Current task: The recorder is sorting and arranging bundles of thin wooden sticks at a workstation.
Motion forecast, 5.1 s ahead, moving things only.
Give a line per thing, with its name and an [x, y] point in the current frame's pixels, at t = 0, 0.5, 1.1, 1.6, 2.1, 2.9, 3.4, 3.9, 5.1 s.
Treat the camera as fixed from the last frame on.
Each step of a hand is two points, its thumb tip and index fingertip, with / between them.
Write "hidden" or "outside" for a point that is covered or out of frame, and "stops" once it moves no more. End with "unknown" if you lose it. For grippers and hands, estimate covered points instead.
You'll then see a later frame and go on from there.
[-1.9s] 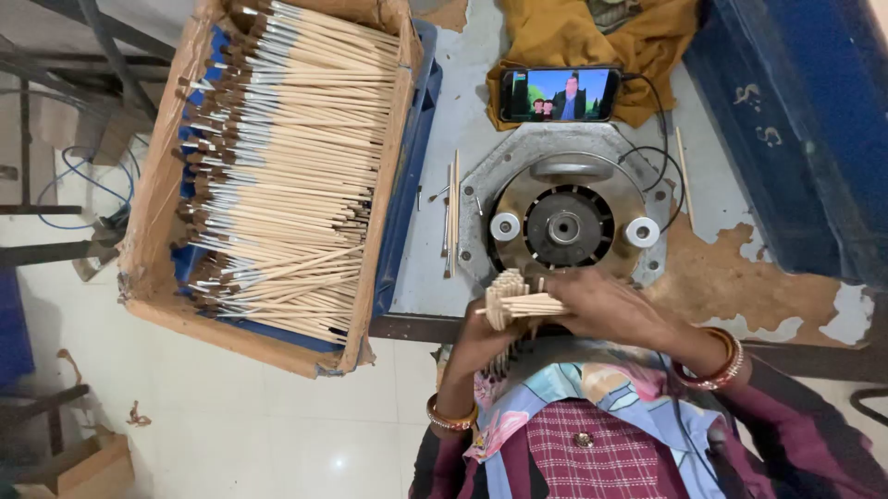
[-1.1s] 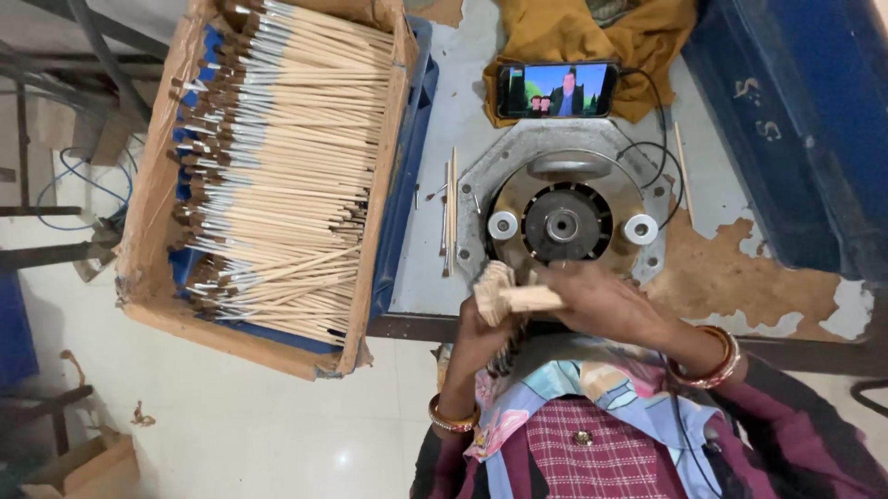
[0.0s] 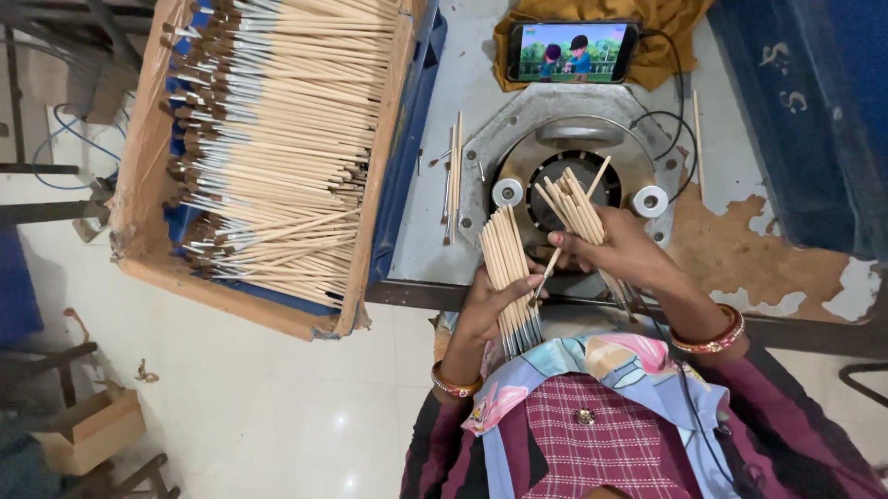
large bundle of wooden paintbrushes: [511, 280] [514, 282] [518, 277] [509, 282] [512, 286] [483, 274] [255, 236] [278, 151] [212, 131]
small bundle of wooden paintbrushes: [590, 233] [590, 231] [596, 223] [582, 236] [596, 240] outside hidden hidden hidden
left hand: [535, 282]/[534, 269] [539, 285]/[529, 263] [544, 281]/[528, 258] [540, 287]/[528, 268] [536, 285]/[525, 265] [500, 254]/[485, 236] [285, 211]/[249, 190] [286, 132]/[298, 69] [248, 144]/[204, 116]
right hand: [553, 239]/[565, 240] [556, 234]/[562, 240] [566, 223]/[568, 223] [548, 238]/[561, 240] [567, 231]/[568, 230] outside unknown

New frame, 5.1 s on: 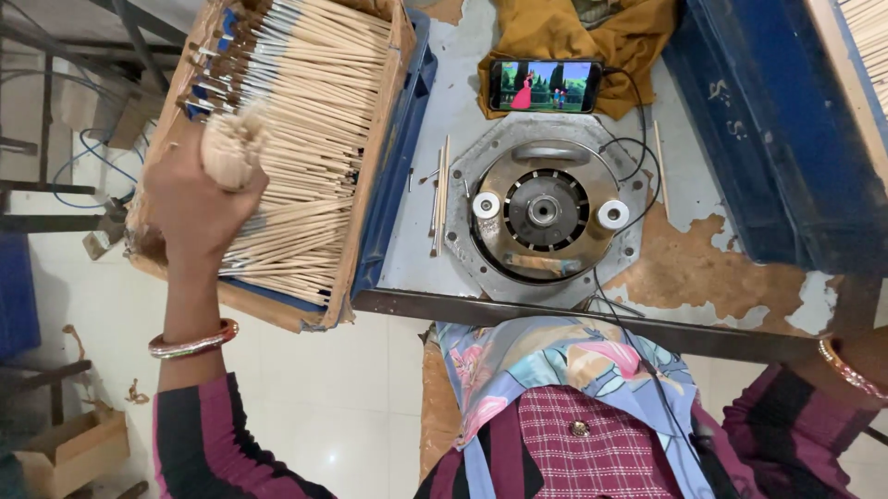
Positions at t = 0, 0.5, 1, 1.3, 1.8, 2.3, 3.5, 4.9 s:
large bundle of wooden paintbrushes: [233, 155] [227, 181] [191, 173] [409, 277] [499, 307] [463, 289] [473, 304] [486, 295]
small bundle of wooden paintbrushes: hidden hidden hidden hidden hidden [589, 186] [559, 208] [532, 268]
left hand: [262, 168]/[227, 142] [239, 155]/[178, 148] [146, 142]/[151, 135] [424, 261]/[402, 230] [513, 284]/[509, 255] [477, 274]/[469, 259] [474, 269]/[473, 259] [510, 289]/[501, 258]

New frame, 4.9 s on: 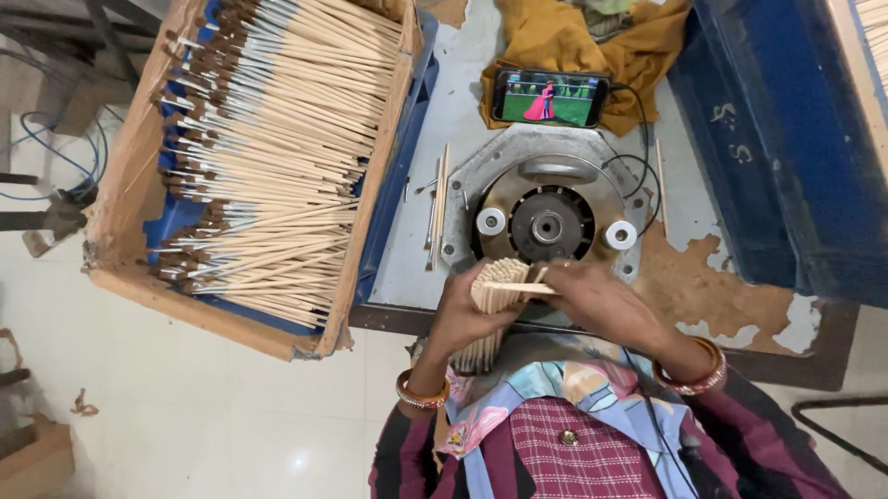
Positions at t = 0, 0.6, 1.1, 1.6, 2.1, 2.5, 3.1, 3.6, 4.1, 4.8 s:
large bundle of wooden paintbrushes: [488, 312] [473, 318] [471, 324] [487, 315] [472, 334] [480, 315] [481, 324] [471, 325] [480, 313] [482, 316]
small bundle of wooden paintbrushes: [541, 288] [566, 238] [558, 236] [535, 295] [554, 245] [597, 249] [524, 287] [552, 241] [599, 245] [542, 284]
left hand: [514, 307]/[504, 273] [488, 300]/[477, 275] [479, 296]/[475, 281] [514, 308]/[504, 277] [483, 311]/[475, 296] [503, 305]/[493, 276] [502, 310]/[488, 276] [476, 301]/[470, 288] [501, 300]/[491, 276] [509, 309]/[502, 279]
right hand: [554, 291]/[546, 274] [555, 254]/[545, 236] [572, 238]/[565, 223] [554, 295]/[549, 281] [563, 250]/[554, 231] [577, 272]/[574, 254] [541, 283]/[528, 259] [563, 243]/[553, 224] [575, 264]/[569, 246] [553, 288]/[545, 266]

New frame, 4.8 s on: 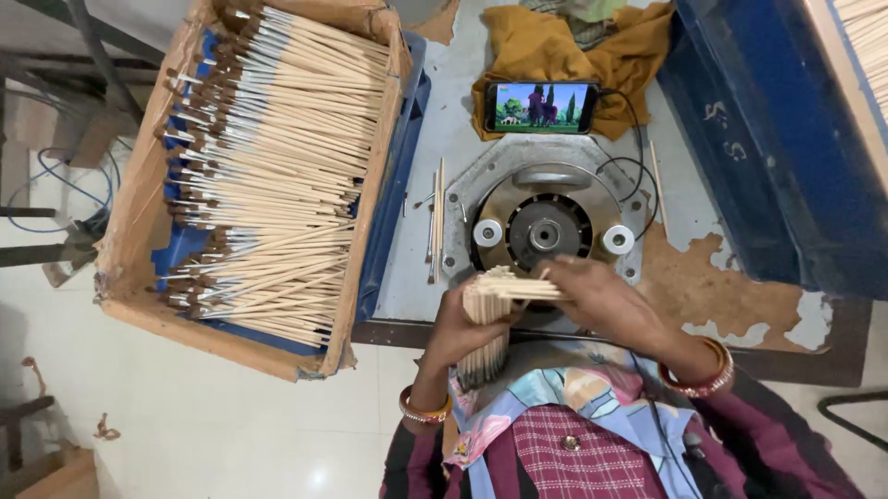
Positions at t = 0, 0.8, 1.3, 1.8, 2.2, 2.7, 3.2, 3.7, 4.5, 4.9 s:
large bundle of wooden paintbrushes: [484, 324] [481, 328] [474, 339] [483, 334] [481, 329] [477, 335] [487, 321] [474, 341] [476, 333] [480, 319]
small bundle of wooden paintbrushes: [541, 290] [539, 292] [554, 247] [561, 248] [549, 252] [556, 245] [539, 298] [558, 246] [555, 244] [585, 258]
left hand: [511, 316]/[503, 286] [506, 314]/[497, 283] [484, 321]/[477, 307] [487, 302]/[480, 289] [492, 310]/[483, 293] [481, 306]/[477, 296] [511, 314]/[506, 289] [482, 319]/[473, 303] [479, 309]/[472, 293] [502, 308]/[492, 287]
right hand: [553, 294]/[544, 273] [554, 295]/[540, 273] [562, 254]/[554, 241] [573, 251]/[566, 232] [558, 263]/[543, 241] [569, 249]/[558, 221] [553, 302]/[536, 274] [561, 254]/[551, 230] [564, 253]/[553, 227] [566, 278]/[562, 253]

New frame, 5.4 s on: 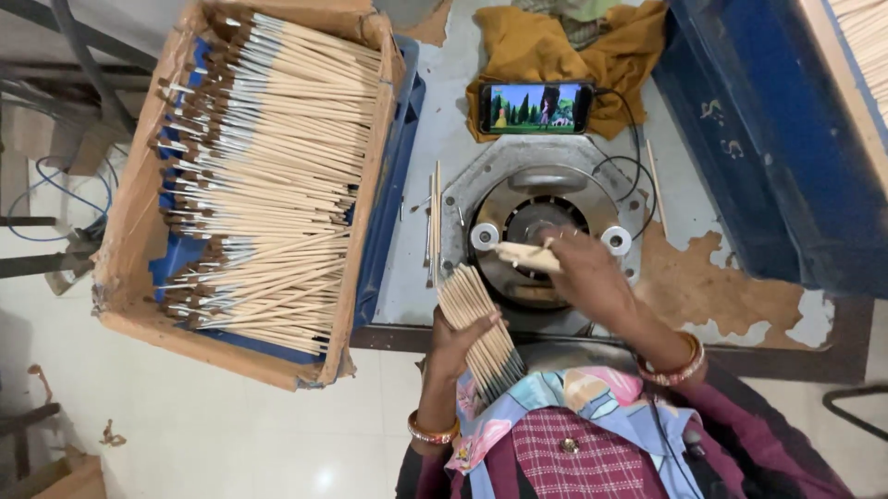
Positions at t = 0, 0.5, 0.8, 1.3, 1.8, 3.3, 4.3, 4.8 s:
large bundle of wooden paintbrushes: [480, 330] [480, 343] [479, 335] [484, 340] [484, 329] [472, 346] [484, 327] [500, 331]
small bundle of wooden paintbrushes: [544, 259] [562, 258] [548, 253] [565, 256] [532, 309] [554, 250] [560, 249] [557, 262]
left hand: [493, 318]/[484, 302] [483, 311]/[481, 299] [488, 318]/[481, 304] [481, 307]/[479, 294] [505, 325]/[502, 296] [485, 324]/[474, 305] [500, 319]/[486, 294] [521, 323]/[506, 294]
right hand: [551, 272]/[537, 244] [564, 258]/[554, 234] [555, 271]/[541, 242] [571, 252]/[558, 227] [539, 307]/[522, 276] [554, 267]/[545, 241] [541, 271]/[550, 260] [528, 272]/[543, 271]

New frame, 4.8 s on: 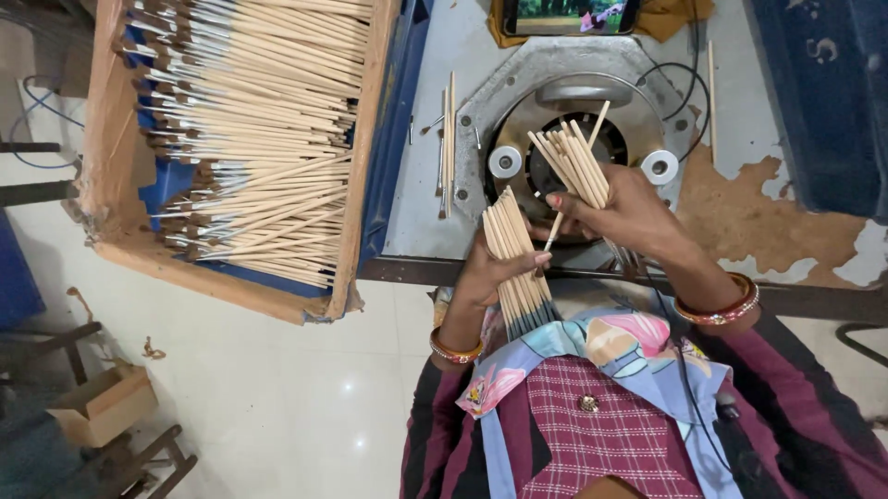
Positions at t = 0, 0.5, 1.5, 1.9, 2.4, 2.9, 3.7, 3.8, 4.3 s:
large bundle of wooden paintbrushes: [518, 265] [519, 263] [518, 269] [499, 252] [478, 254] [490, 263] stops
small bundle of wooden paintbrushes: [587, 190] [588, 189] [572, 190] [593, 221] outside hidden hidden hidden hidden
a few wooden paintbrushes: hidden hidden hidden hidden hidden hidden [653, 165] [636, 175] [610, 131]
left hand: [541, 257]/[527, 225] [541, 260]/[524, 225] [539, 259]/[525, 233] [502, 223]/[496, 209] [482, 229]/[474, 216] [498, 242]/[490, 222] [477, 232]/[481, 222] [477, 237]/[479, 222] [500, 252]/[494, 230]
right hand: [552, 201]/[570, 200] [551, 199]/[564, 199] [546, 211]/[554, 167] [568, 236]/[563, 223] outside [878, 200]/outside [671, 148]/[659, 148] [643, 174]/[631, 161] [571, 170]/[577, 170]

